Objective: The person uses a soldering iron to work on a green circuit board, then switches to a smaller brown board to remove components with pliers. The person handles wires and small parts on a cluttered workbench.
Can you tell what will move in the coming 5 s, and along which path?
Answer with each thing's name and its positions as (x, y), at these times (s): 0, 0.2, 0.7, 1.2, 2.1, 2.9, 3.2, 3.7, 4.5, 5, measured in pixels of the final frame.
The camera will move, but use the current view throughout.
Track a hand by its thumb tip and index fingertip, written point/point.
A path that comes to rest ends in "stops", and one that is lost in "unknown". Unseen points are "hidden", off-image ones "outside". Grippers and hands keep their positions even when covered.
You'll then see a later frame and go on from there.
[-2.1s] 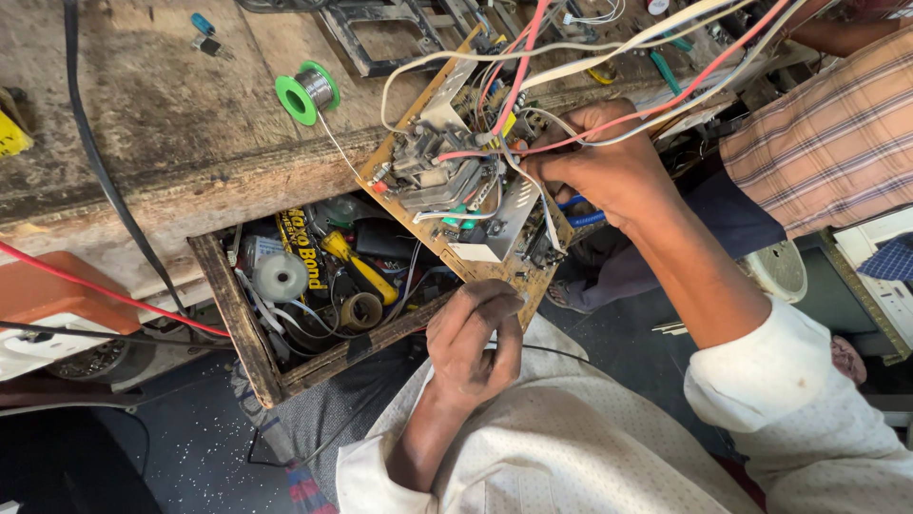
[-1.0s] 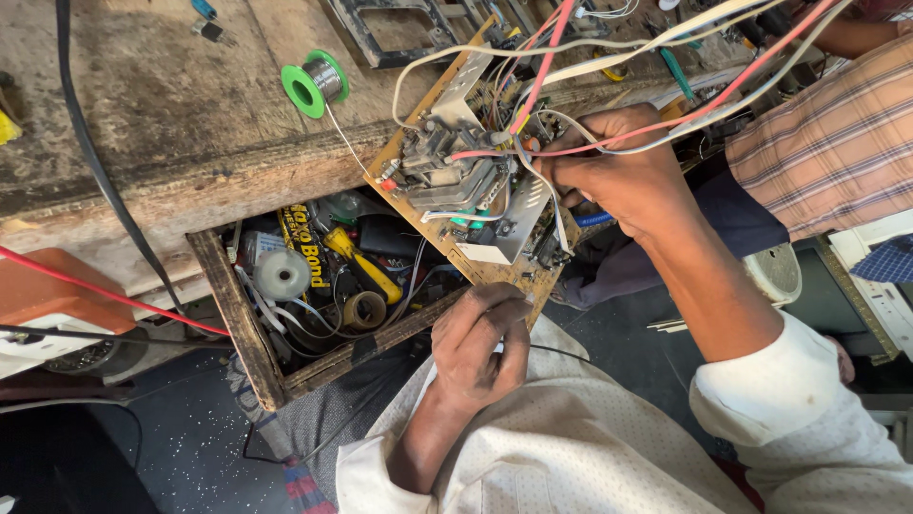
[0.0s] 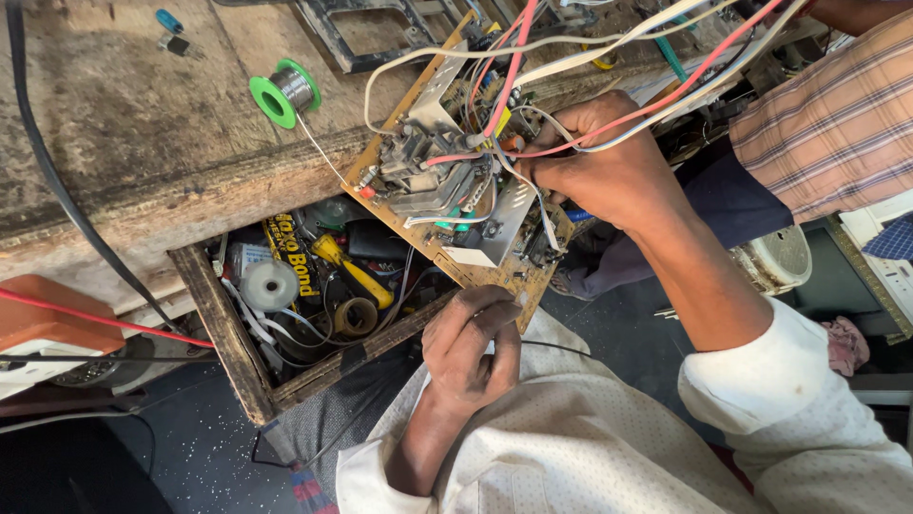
brown circuit board with wires: (456, 178) (456, 176) (459, 179) (475, 183) (527, 166) (540, 162) (559, 137) (525, 121) (476, 80) (475, 72)
left hand: (503, 314)/(511, 306) (504, 315)/(511, 306) (501, 299)/(442, 279) (534, 219)/(404, 191) (516, 245)/(367, 213) (576, 263)/(483, 225) (478, 205)/(496, 164) (460, 155)/(477, 133) (434, 136)/(431, 105) (422, 127)/(432, 102)
right hand: (522, 168)/(527, 163) (522, 166)/(529, 159) (523, 166)/(526, 157) (522, 167)/(526, 158) (622, 162)/(612, 137) (599, 189)/(602, 158) (616, 150)/(622, 110) (658, 144)/(619, 116) (599, 25)/(566, 15) (645, 109)/(589, 105)

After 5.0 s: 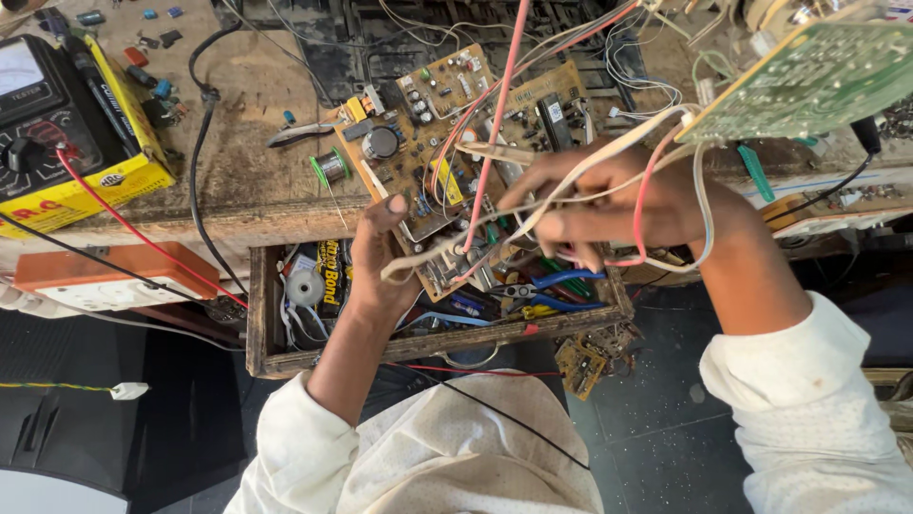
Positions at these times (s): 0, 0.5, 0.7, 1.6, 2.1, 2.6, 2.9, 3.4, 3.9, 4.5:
brown circuit board with wires: (464, 168) (470, 180) (473, 186) (478, 181) (479, 184) (482, 187) (481, 179) stops
left hand: (398, 204)/(433, 185) (407, 205)/(441, 188) (403, 204)/(433, 184) (417, 198)/(447, 183) (416, 197)/(454, 181) (410, 195)/(446, 182) (419, 194)/(453, 178) stops
right hand: (555, 224)/(516, 211) (500, 174)/(486, 143) (519, 173)/(504, 144) (521, 184)/(500, 160) (527, 168)/(531, 147) (518, 166)/(521, 156) (512, 169)/(502, 152) (513, 169)/(517, 160) (500, 181)/(503, 158) (509, 176)/(507, 158)

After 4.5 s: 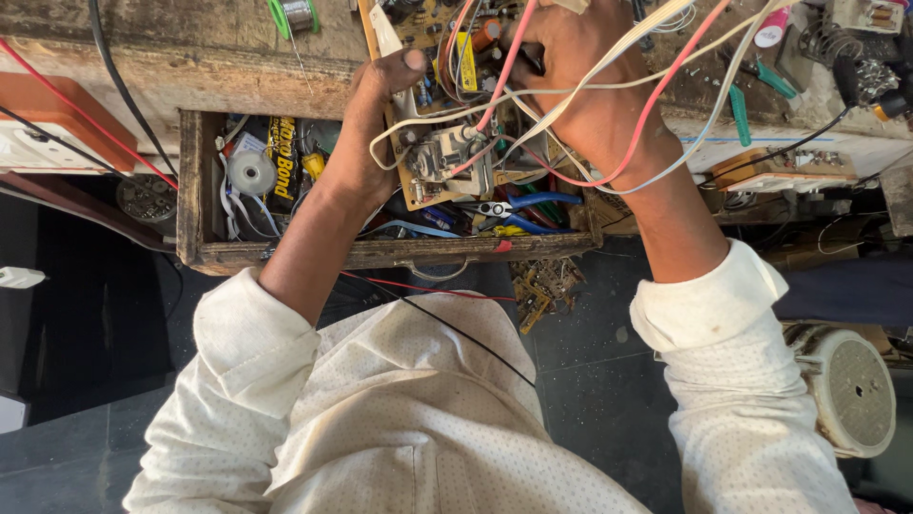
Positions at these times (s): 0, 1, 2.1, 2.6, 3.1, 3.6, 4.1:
brown circuit board with wires: (485, 64) (479, 71) (482, 87) (482, 90) (483, 93) (483, 85) (487, 95)
left hand: (411, 64)/(451, 57) (406, 62)/(442, 60) (406, 70)/(435, 48) (401, 72)/(437, 56) (390, 75)/(445, 70) (403, 69)/(446, 50) (372, 46)/(422, 44)
right hand: (508, 66)/(509, 41) (508, 58)/(504, 47) (524, 66)/(539, 59) (533, 70)/(556, 65) (546, 70)/(538, 58) (520, 69)/(543, 66) (591, 76)/(593, 66)

